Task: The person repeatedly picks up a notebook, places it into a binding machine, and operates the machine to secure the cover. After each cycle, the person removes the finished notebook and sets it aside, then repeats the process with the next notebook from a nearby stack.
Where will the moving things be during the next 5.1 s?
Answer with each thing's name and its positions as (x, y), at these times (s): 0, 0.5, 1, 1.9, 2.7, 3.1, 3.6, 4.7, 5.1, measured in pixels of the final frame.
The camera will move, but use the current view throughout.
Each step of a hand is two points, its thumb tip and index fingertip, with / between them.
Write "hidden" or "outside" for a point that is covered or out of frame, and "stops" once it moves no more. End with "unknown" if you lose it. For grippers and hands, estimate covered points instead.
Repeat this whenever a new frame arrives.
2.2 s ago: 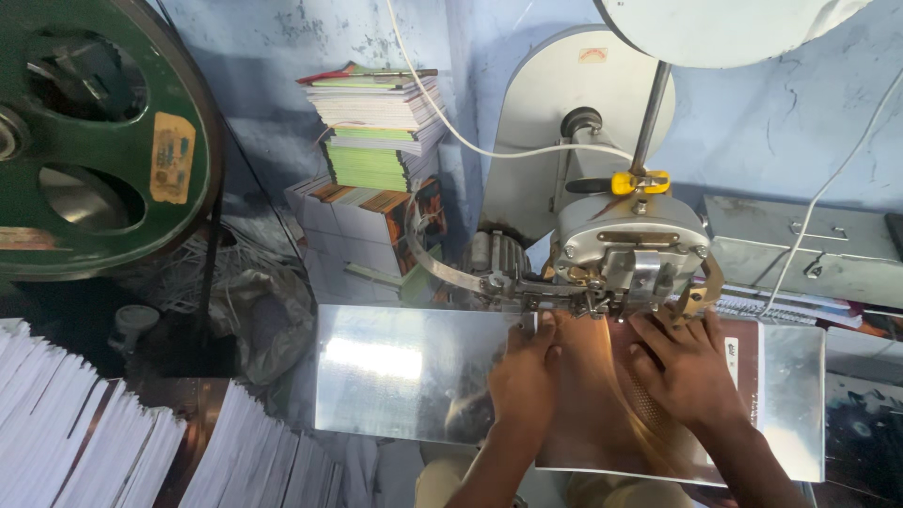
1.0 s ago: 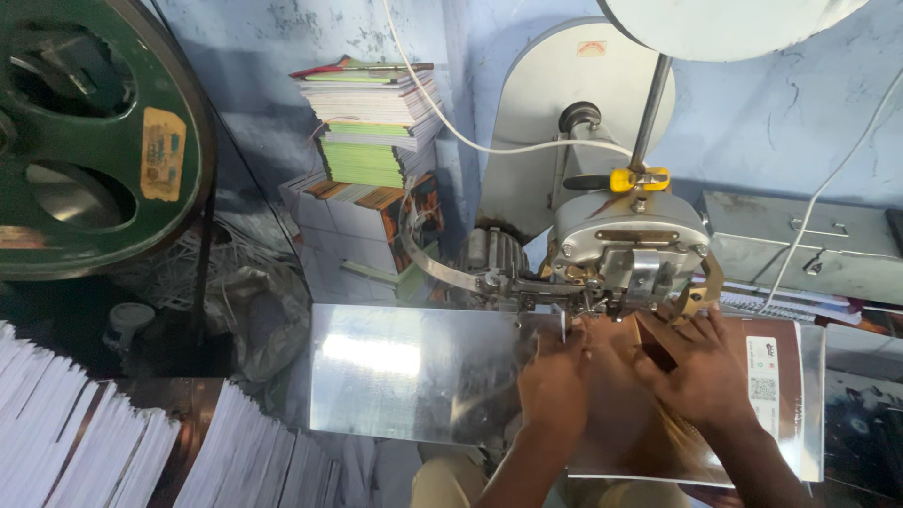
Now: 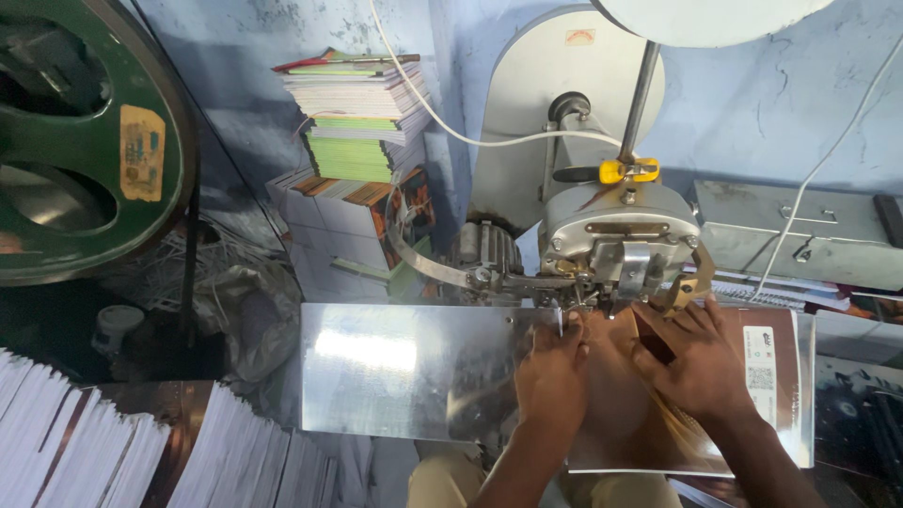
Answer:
brown notebook with brain illustration: (683, 391) (689, 394) (691, 388) (703, 389) (768, 395) (802, 386) (883, 341) (846, 349) (834, 354)
left hand: (584, 352)/(578, 321) (589, 362)/(587, 320) (593, 371)/(580, 326) (594, 385)/(590, 347) (599, 396)/(594, 353) (602, 396)/(597, 353) (601, 397)/(596, 352) (605, 398)/(596, 355) (660, 399)/(650, 383)
right hand: (636, 353)/(640, 302) (650, 352)/(652, 300) (655, 350)/(665, 313) (689, 349)/(677, 303) (787, 352)/(795, 310) (847, 351)/(856, 335) outside (849, 412)/(830, 375) (805, 433)/(794, 379)

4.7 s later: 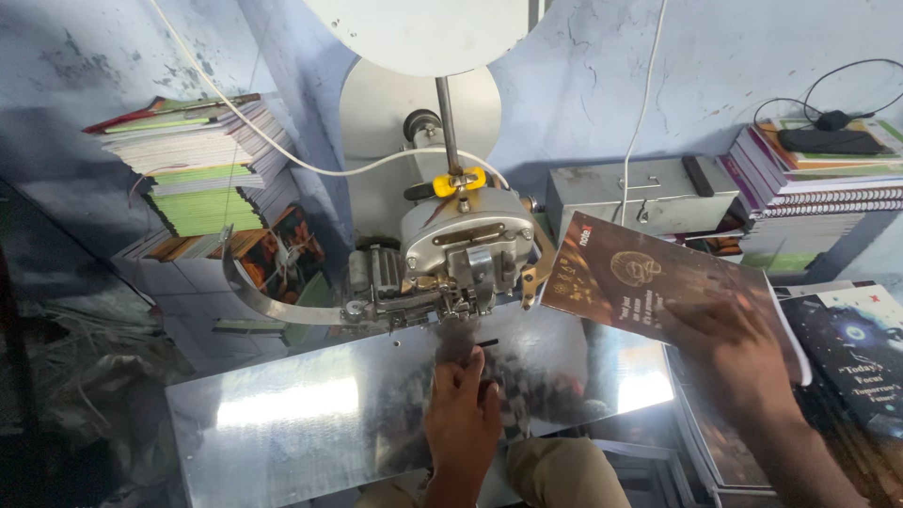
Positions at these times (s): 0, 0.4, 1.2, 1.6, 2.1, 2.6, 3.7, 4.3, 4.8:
brown notebook with brain illustration: (666, 292) (663, 298) (655, 300) (660, 304) (663, 319) (670, 340) (791, 370) (721, 413) (699, 393)
left hand: (494, 390)/(478, 351) (539, 376)/(530, 363) (589, 319)/(607, 338) (583, 323)/(597, 328) (584, 324)/(598, 329) (582, 324)/(595, 338) (589, 333)/(594, 352) stops
right hand: (678, 344)/(660, 317) (651, 372)/(635, 328) (623, 375)/(616, 338) (648, 374)/(650, 348) (706, 382)/(724, 370) (717, 420)/(699, 411) (823, 468)/(817, 459) (727, 474)/(722, 464) (692, 432)/(684, 428)

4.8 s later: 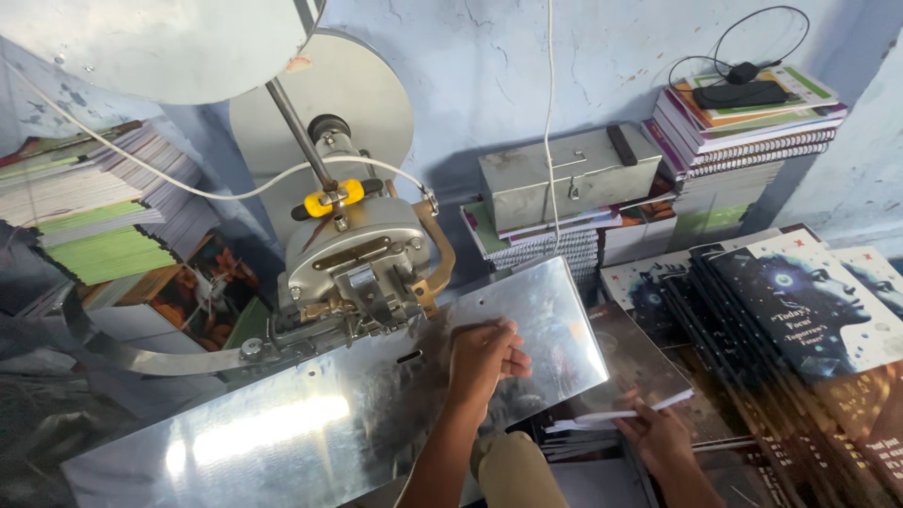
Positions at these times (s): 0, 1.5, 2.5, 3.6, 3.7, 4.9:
brown notebook with brain illustration: (628, 370) (575, 411) (575, 411) hidden hidden hidden
left hand: (511, 325)/(519, 344) (513, 327)/(521, 345) (513, 330)/(522, 346) (405, 377)/(392, 383) (398, 384)/(382, 387) (299, 437)/(226, 412)
right hand: (641, 401)/(634, 398) (656, 348)/(659, 333) (519, 303)/(517, 269) (520, 303)/(518, 270) (518, 306)/(516, 272) (512, 308)/(513, 270)

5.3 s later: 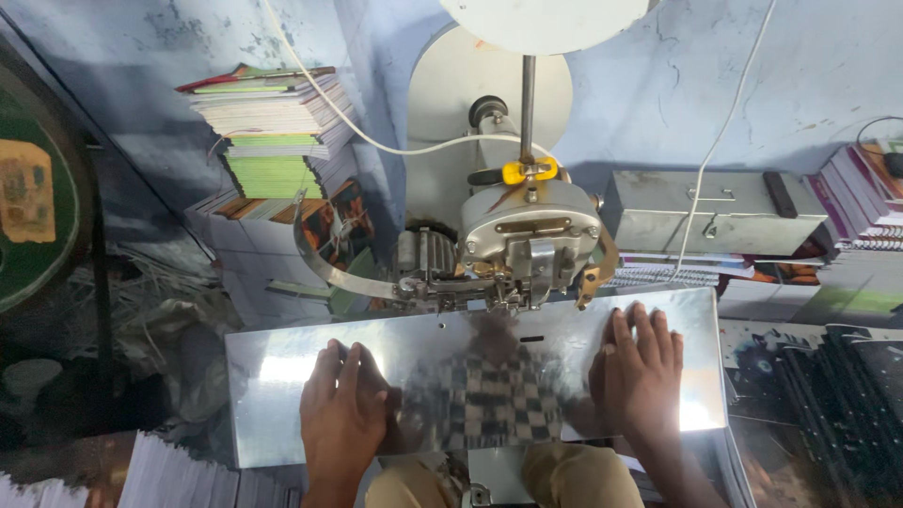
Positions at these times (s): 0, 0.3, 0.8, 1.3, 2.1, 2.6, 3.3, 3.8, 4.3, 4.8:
left hand: (379, 393)/(354, 347) (366, 408)/(354, 346) (360, 415)/(355, 347) (355, 417)/(349, 349) (349, 410)/(338, 359) (273, 414)/(251, 367) outside outside outside outside
right hand: (610, 352)/(618, 315) (573, 363)/(575, 327) (507, 379)/(505, 345) (446, 379)/(435, 343) (362, 367)/(352, 320) (364, 369)/(357, 316) (369, 371)/(366, 318) stops

